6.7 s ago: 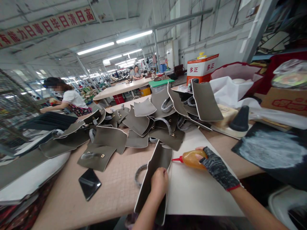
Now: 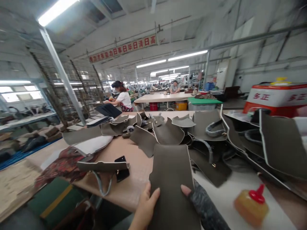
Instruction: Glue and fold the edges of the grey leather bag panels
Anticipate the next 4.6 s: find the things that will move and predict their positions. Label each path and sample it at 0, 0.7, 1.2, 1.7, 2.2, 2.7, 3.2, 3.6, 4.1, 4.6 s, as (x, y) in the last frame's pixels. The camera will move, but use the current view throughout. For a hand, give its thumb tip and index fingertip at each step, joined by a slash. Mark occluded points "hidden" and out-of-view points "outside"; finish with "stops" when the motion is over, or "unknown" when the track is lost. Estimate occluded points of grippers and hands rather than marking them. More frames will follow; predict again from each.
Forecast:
glue squeeze bottle with red nozzle: (251, 206) (251, 206) (250, 208) (241, 204) (232, 201) (231, 193) (232, 195) (231, 198) (231, 209) (230, 221)
grey leather bag panel: (171, 184) (163, 183) (162, 183) (170, 195) (169, 193) stops
left hand: (157, 191)/(157, 181) (181, 197)/(179, 193) (178, 191)/(181, 195) (190, 190)/(191, 194) (188, 190)/(192, 193) (190, 190)/(192, 194) stops

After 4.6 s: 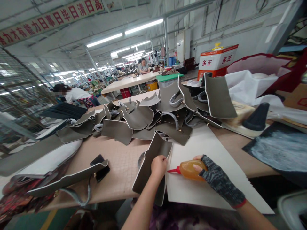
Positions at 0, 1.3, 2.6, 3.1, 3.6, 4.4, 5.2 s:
glue squeeze bottle with red nozzle: (192, 169) (216, 161) hidden hidden (206, 154) stops
grey leather bag panel: (152, 167) (153, 167) (142, 114) stops
grey leather bag panel: (70, 179) (70, 179) (65, 190) (92, 154) (148, 169) (132, 176) (157, 171)
left hand: (166, 160)/(167, 161) (166, 162)/(168, 162) (88, 174)/(92, 157) (93, 170)/(97, 164) (149, 191)/(155, 182) (128, 163)/(130, 166) (173, 171)/(170, 169)
right hand: (196, 165)/(195, 161) (222, 163)/(212, 158) unknown

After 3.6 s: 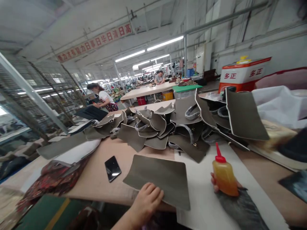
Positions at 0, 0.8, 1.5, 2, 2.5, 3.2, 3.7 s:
glue squeeze bottle with red nozzle: (224, 176) (223, 176) (221, 175) (228, 179) (236, 184) (238, 165) (221, 169)
grey leather bag panel: (158, 179) (141, 181) (167, 183) (165, 181) stops
left hand: (157, 201)/(164, 194) (139, 168)/(141, 171) (184, 187)/(181, 184) (181, 184)/(179, 182) (182, 187)/(179, 182) (181, 190)/(178, 185) (178, 188)/(179, 187)

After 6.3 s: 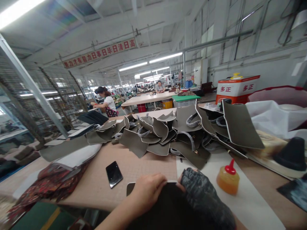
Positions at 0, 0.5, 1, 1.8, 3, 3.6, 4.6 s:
grey leather bag panel: (166, 206) (165, 209) (170, 211) (159, 198) (153, 190) (156, 192) (154, 194)
left hand: (166, 184)/(169, 188) (170, 192)/(172, 196) (164, 185)/(167, 191) (146, 168)/(146, 167) (167, 182)/(163, 183) (159, 178)/(161, 184) (147, 173)/(149, 177)
right hand: (177, 183)/(181, 188) (179, 191)/(179, 191) (169, 187)/(171, 189) (173, 181)/(175, 191) (167, 180)/(169, 185) (169, 176)/(170, 178) (168, 191)/(168, 189)

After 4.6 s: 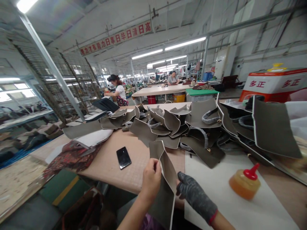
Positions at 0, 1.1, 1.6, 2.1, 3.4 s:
grey leather bag panel: (162, 182) (175, 194) (181, 196) (180, 199) (180, 195)
left hand: (157, 162)/(158, 165) (158, 158)/(164, 152) (158, 166)/(161, 165) (166, 173)/(168, 172) (175, 171)/(178, 173)

